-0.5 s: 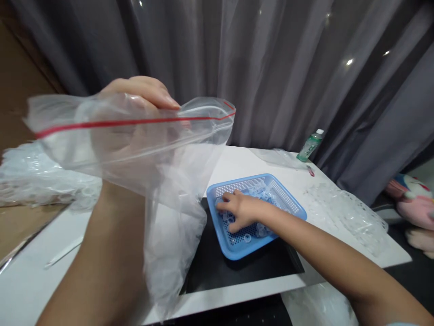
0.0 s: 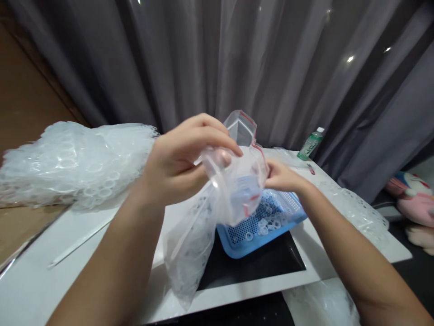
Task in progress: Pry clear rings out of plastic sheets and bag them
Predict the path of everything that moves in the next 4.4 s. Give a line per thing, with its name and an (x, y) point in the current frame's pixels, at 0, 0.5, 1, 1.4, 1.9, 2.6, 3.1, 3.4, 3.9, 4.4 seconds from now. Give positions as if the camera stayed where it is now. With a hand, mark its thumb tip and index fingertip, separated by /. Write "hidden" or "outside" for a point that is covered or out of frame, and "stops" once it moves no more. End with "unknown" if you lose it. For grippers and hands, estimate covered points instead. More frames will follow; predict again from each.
blue plastic basket: (259, 217) (259, 217) (259, 217) (259, 217) (259, 217) (253, 210) (256, 204) (259, 199) (265, 212) (267, 209)
clear zip bag with red seal: (207, 210) (211, 222) (207, 221) (203, 208) (187, 196) (189, 196) (193, 196) (194, 195) (212, 218) (209, 235)
handful of clear plastic rings: (238, 196) (259, 148) (258, 156) hidden hidden hidden hidden hidden hidden hidden
left hand: (235, 157)/(237, 160) (261, 184)/(253, 186) (259, 186)/(252, 187) (221, 150)/(221, 149) (190, 119)/(179, 132) (193, 124)/(191, 129) (201, 129)/(200, 135) (206, 132)/(204, 137) (251, 193)/(242, 193) (246, 231)/(235, 210)
right hand: (256, 183)/(257, 177) (263, 157)/(270, 148) (256, 165)/(259, 158) (262, 141)/(248, 131) (238, 211)/(239, 192) (255, 195)/(258, 189) (257, 190)/(257, 189) (269, 193)/(261, 191) (271, 208)/(265, 197) (271, 232)/(264, 216)

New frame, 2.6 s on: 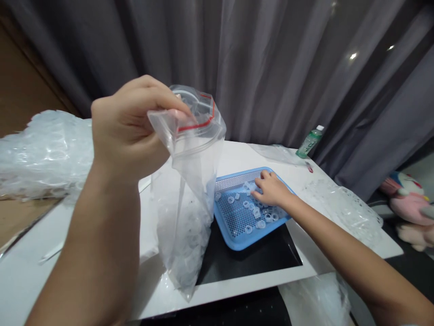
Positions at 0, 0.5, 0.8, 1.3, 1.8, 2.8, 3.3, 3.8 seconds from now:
blue plastic basket: (252, 206) (255, 200) (258, 195) (264, 209) stops
clear zip bag with red seal: (187, 190) (191, 191) (192, 190) (210, 214) (206, 231) (207, 225) (215, 215) (212, 212)
handful of clear plastic rings: hidden hidden hidden hidden (266, 216) (272, 233) (287, 174) (278, 150)
left hand: (192, 114)/(190, 120) (201, 120)/(199, 126) (207, 122)/(203, 129) (251, 189)/(241, 189) (245, 227)/(233, 206) (240, 218)/(231, 205) (259, 184)/(253, 183) (255, 191)/(251, 192)
right hand: (253, 191)/(256, 186) (255, 186)/(255, 185) (267, 190)/(259, 188) (269, 204)/(264, 194) (269, 228)/(261, 212) (280, 240)/(284, 246) (285, 185)/(298, 185) (277, 148)/(297, 148)

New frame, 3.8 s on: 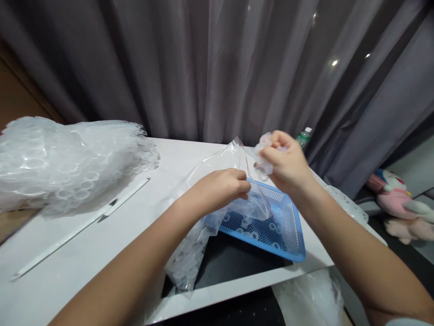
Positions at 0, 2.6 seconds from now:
right hand: (263, 152)/(282, 151) (265, 244)/(234, 238)

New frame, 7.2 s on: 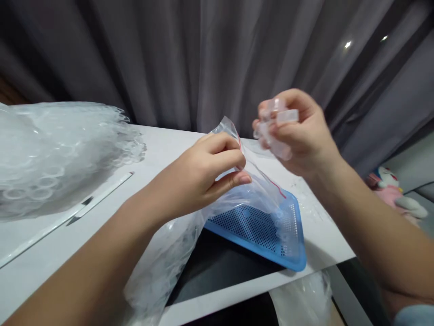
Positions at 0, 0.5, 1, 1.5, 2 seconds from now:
clear zip bag with red seal: (190, 226) (147, 252) (119, 263) (143, 244) (147, 243)
left hand: (250, 180)/(240, 177) (226, 169)/(214, 169) (191, 144)/(167, 147) (199, 138)/(175, 139) (209, 145)/(181, 144)

